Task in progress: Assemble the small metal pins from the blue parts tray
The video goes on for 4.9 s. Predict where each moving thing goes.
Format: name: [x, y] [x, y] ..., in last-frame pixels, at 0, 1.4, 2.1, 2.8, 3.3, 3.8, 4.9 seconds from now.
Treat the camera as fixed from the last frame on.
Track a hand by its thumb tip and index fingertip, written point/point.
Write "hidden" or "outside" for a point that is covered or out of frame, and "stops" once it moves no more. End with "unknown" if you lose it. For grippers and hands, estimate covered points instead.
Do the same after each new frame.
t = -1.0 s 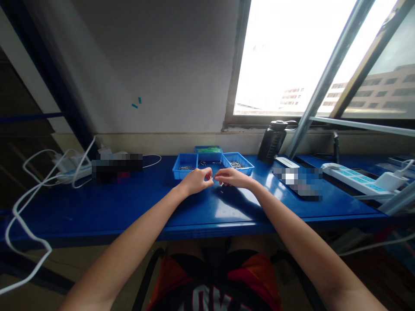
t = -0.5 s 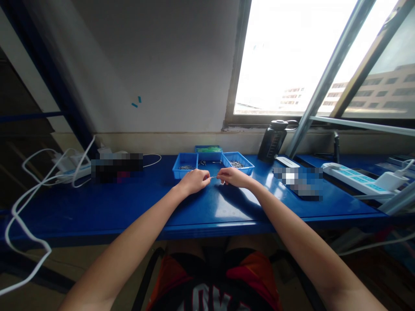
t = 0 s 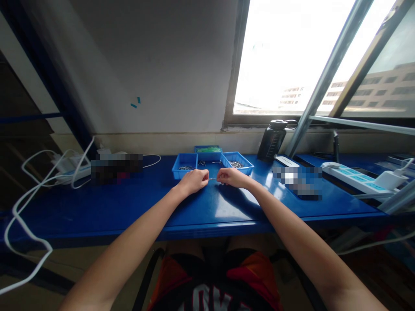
left hand: [207, 181]/[206, 181] [212, 180]/[211, 178] [211, 179]/[209, 181] [208, 180]/[208, 179] [209, 176]/[208, 178] [214, 178]/[215, 177] [211, 179]/[210, 181]

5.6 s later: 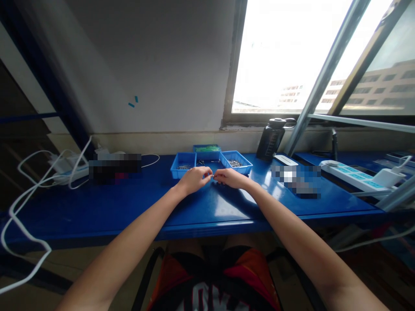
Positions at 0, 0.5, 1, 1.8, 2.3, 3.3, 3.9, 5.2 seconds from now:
right hand: [215, 178]/[215, 181] [215, 174]/[214, 176] [215, 177]/[214, 181] [215, 175]/[213, 177] [215, 175]/[216, 177] [217, 171]/[221, 179] [216, 175]/[217, 177] [216, 170]/[221, 178]

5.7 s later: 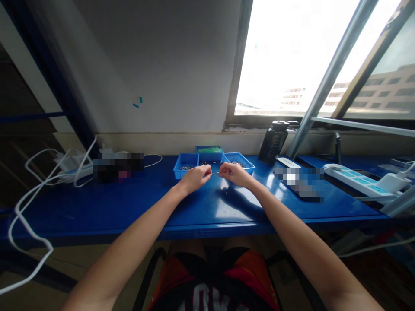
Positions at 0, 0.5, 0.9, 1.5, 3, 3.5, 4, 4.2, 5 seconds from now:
small metal pin: [215, 173] [230, 161] hidden hidden hidden hidden hidden hidden hidden
small metal pin: hidden hidden hidden hidden [212, 176] [216, 176] [219, 170] [216, 170] [213, 178]
right hand: [219, 175]/[221, 174] [231, 162]/[231, 162] [221, 163]/[221, 163] [212, 164]/[211, 166] [213, 178]/[213, 180] [220, 178]/[215, 176] [226, 174]/[220, 175] [223, 174]/[216, 173] [220, 178]/[215, 179]

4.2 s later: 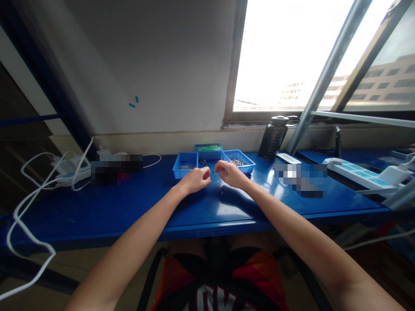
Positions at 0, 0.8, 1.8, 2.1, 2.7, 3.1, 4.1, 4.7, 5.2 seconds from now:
small metal pin: [216, 169] [213, 177] stops
right hand: [223, 173]/[216, 172] [220, 177]/[215, 177] [217, 178]/[214, 179] [218, 177]/[215, 178] [214, 179]/[215, 182] [216, 174]/[216, 178] [217, 177]/[217, 178] [216, 176]/[216, 181] [214, 177]/[215, 182]

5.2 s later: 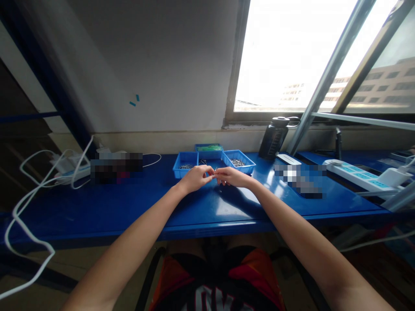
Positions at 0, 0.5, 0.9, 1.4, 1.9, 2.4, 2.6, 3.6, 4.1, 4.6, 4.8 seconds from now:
left hand: [213, 177]/[215, 176] [212, 179]/[211, 178] [212, 179]/[211, 180] [211, 176]/[208, 183] [210, 176]/[209, 181] [211, 177]/[209, 179] [210, 176]/[209, 180] [209, 180]/[208, 181] [214, 175]/[215, 176] stops

